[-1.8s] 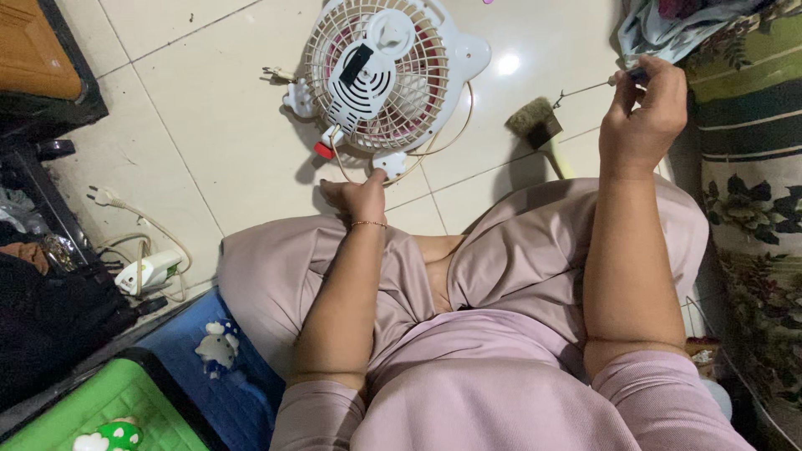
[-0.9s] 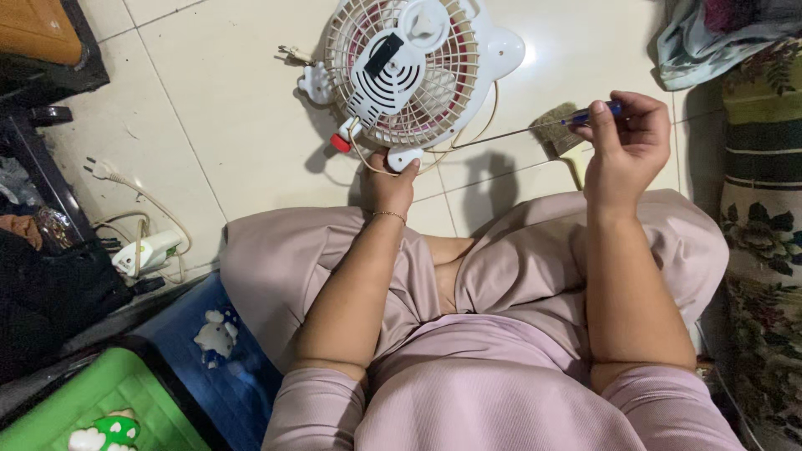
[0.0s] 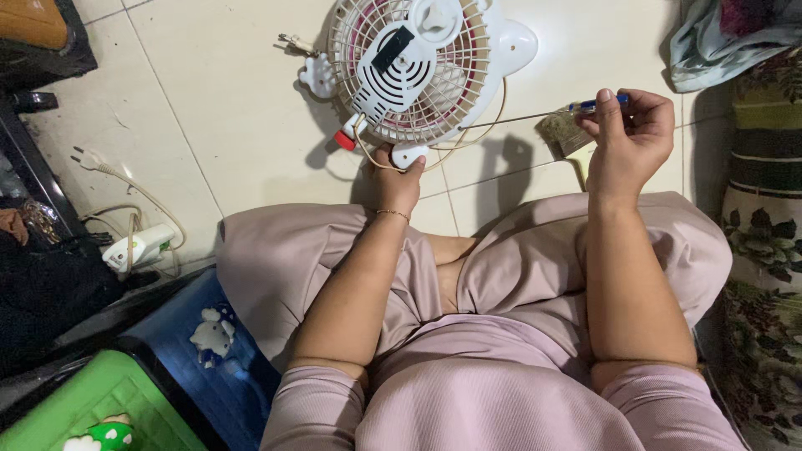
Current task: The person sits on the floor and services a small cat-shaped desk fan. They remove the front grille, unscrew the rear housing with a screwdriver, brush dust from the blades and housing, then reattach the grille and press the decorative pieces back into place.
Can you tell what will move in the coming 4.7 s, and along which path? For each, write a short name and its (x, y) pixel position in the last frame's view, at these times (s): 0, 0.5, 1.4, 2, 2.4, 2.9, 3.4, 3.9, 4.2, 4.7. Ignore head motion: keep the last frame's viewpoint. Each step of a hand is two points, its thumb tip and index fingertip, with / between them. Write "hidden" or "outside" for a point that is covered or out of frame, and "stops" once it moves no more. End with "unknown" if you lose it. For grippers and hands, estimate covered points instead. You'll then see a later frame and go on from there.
blue-handled screwdriver: (549, 113) (561, 112) (510, 136) (494, 125) (495, 127) (502, 119) (511, 115) (483, 156) (491, 154) (497, 140)
left hand: (422, 160)/(395, 142) (424, 160)/(397, 143) (426, 155)/(397, 138) (434, 155)/(404, 134) (421, 139)/(397, 124) (414, 135)/(393, 123) stops
right hand: (608, 92)/(626, 94) (617, 97)/(640, 101) (519, 139)/(549, 130) (506, 123)/(526, 125) (511, 128)/(526, 125) (526, 119)/(536, 117) (528, 107)/(551, 111) (508, 142)/(496, 112) (478, 188)/(487, 142) (505, 151)/(515, 139)

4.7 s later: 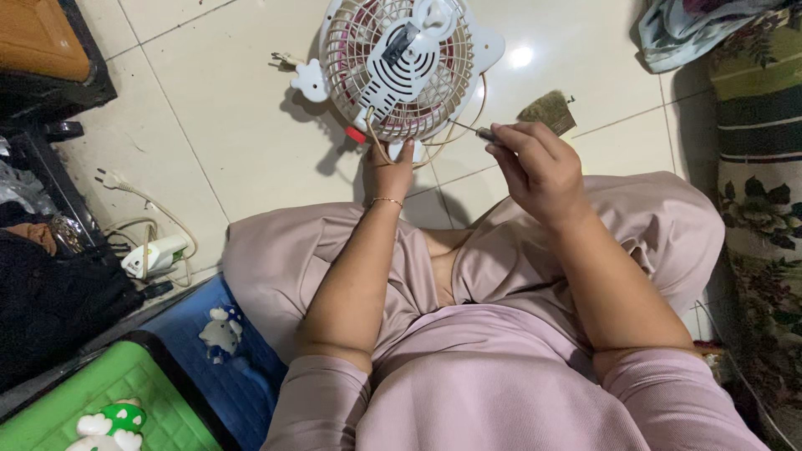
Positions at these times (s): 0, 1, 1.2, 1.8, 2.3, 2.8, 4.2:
blue-handled screwdriver: (481, 133) (488, 115) (492, 115) (490, 115) (485, 115) (492, 111) (484, 119)
right hand: (490, 143)/(498, 130) (504, 116)/(513, 100) (503, 110)/(524, 104) (501, 112)/(512, 101) (505, 119)/(496, 102) (503, 107)/(519, 97) (495, 122)/(495, 104)

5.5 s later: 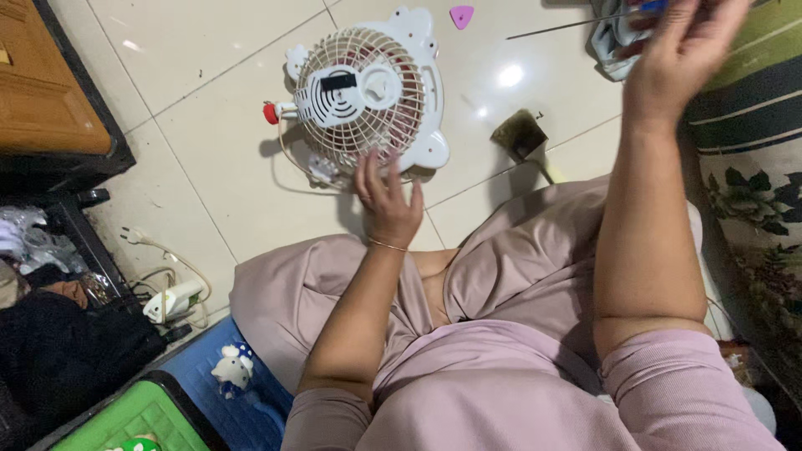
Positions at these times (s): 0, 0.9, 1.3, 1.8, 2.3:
white cat-shaped desk fan: (366, 100) (368, 111) (368, 110) (361, 92) (295, 85)
blue-handled screwdriver: (595, 19) (523, 56) (529, 43) (517, 70) (456, 128)
pink triangular ear piece: (461, 16) (461, 16) (471, 41) (483, 71) (404, 111)
left hand: (414, 181)/(386, 152) (404, 172)/(420, 151) (422, 168)/(431, 151) (411, 149)/(419, 133) (324, 135)/(298, 121)
right hand: (681, 1)/outside (465, 35)/(471, 17) (464, 32)/(464, 26) (493, 78)/(492, 64) (414, 115)/(411, 107)

